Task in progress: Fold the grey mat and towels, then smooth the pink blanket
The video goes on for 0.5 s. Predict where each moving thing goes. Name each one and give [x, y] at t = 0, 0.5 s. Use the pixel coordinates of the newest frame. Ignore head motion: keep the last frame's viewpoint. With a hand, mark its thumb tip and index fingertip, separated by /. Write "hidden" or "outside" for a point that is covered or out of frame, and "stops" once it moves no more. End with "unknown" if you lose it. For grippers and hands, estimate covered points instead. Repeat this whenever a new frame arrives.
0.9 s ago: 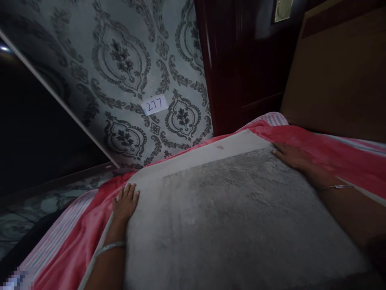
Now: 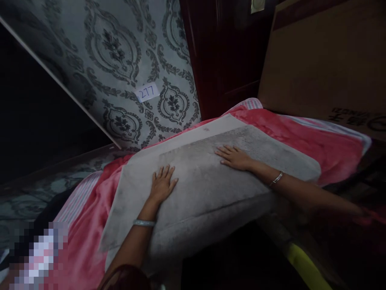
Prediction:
left hand: [175, 180]/[173, 169] [136, 211]/[133, 199]
right hand: [220, 162]/[214, 153] [263, 165]/[257, 156]

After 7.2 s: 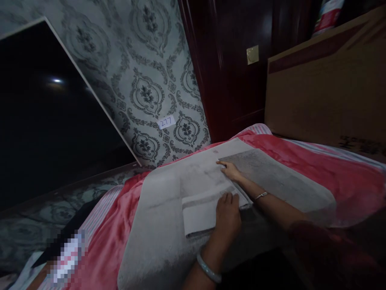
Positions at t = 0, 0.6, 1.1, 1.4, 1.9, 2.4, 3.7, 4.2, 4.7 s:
grey towel with striped border: [226, 187] [227, 187] [229, 186] [229, 187] [223, 188] [220, 192] [221, 184] [225, 184] [225, 184]
left hand: [233, 209]/[237, 195] [184, 202]/[182, 196] [189, 201]/[186, 201] [188, 200]/[186, 204] [188, 207]/[186, 212] [187, 216]/[188, 221] [187, 211]/[178, 223] [186, 210]/[179, 218] [187, 210]/[182, 219]
right hand: [222, 172]/[215, 164] [224, 173]/[220, 167] [225, 175]/[222, 168] [225, 176]/[222, 167] [207, 171]/[205, 170] [179, 181]/[179, 176] [252, 173]/[250, 165] [309, 181]/[308, 178] [322, 198]/[327, 203]

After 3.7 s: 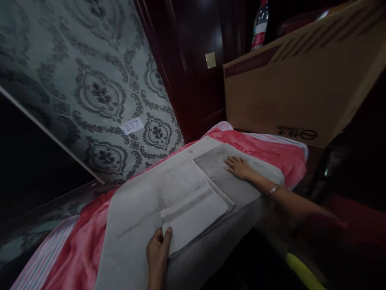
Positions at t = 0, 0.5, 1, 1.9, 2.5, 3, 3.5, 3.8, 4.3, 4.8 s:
grey towel with striped border: [202, 185] [208, 185] [210, 185] [208, 187] [191, 200] [192, 203] [198, 198] [198, 196] [196, 196] [194, 195]
left hand: [171, 227]/[163, 243] [170, 226]/[163, 237] [172, 225]/[166, 238] [169, 226]/[165, 232] [165, 230]/[161, 226] [164, 206]/[166, 205] unknown
right hand: [226, 168]/[223, 161] [267, 166]/[266, 164] [278, 178]/[281, 181] [255, 163]/[256, 164] [192, 215]/[187, 215] [202, 219]/[183, 213] [203, 221]/[187, 215] [202, 224]/[186, 220] [202, 227]/[187, 223] [197, 217]/[189, 207]

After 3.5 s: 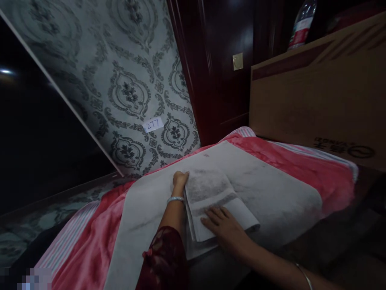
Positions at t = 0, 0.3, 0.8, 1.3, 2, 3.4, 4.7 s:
right hand: [217, 230]/[199, 221] [216, 234]/[198, 226] [215, 236]/[199, 229] [212, 225]/[203, 213] [214, 219]/[203, 203] [210, 240]/[194, 224] [202, 259]/[193, 227]

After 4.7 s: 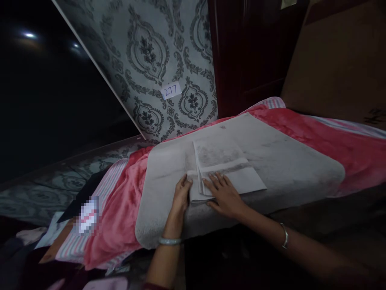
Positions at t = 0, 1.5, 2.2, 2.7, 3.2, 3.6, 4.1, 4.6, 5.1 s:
grey towel with striped border: [222, 168] [256, 125] [251, 144] [208, 173] [209, 168] [210, 173] stops
left hand: [193, 179]/[192, 173] [192, 159]/[201, 158] [180, 157]/[181, 152] [176, 170]/[176, 173] [177, 166]/[173, 163] [175, 167]/[171, 162] [205, 159]/[199, 152] [201, 159]/[195, 153] [191, 163]/[186, 157]
right hand: [208, 202]/[202, 180] [292, 59]/[277, 92] unknown

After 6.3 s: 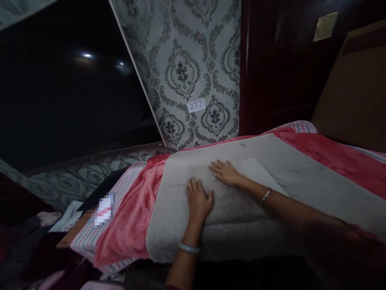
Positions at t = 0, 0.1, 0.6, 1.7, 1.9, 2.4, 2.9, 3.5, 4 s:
grey towel with striped border: [229, 190] [229, 190] [229, 190] [229, 190] [229, 190] [229, 190] [229, 190] [229, 190] [232, 200]
left hand: [209, 192]/[199, 181] [207, 192]/[197, 182] [205, 193]/[196, 184] [203, 190]/[197, 182] [205, 192]/[197, 183] [223, 213]/[218, 196] [206, 218]/[199, 202] [222, 227]/[224, 223] [209, 208]/[209, 204]
right hand: [214, 175]/[209, 168] [205, 180]/[199, 173] [197, 174]/[193, 169] [232, 202]/[228, 187] [244, 202]/[240, 187] [231, 212]/[223, 196] [249, 219]/[239, 198] [244, 205]/[226, 195] [224, 224]/[213, 211]

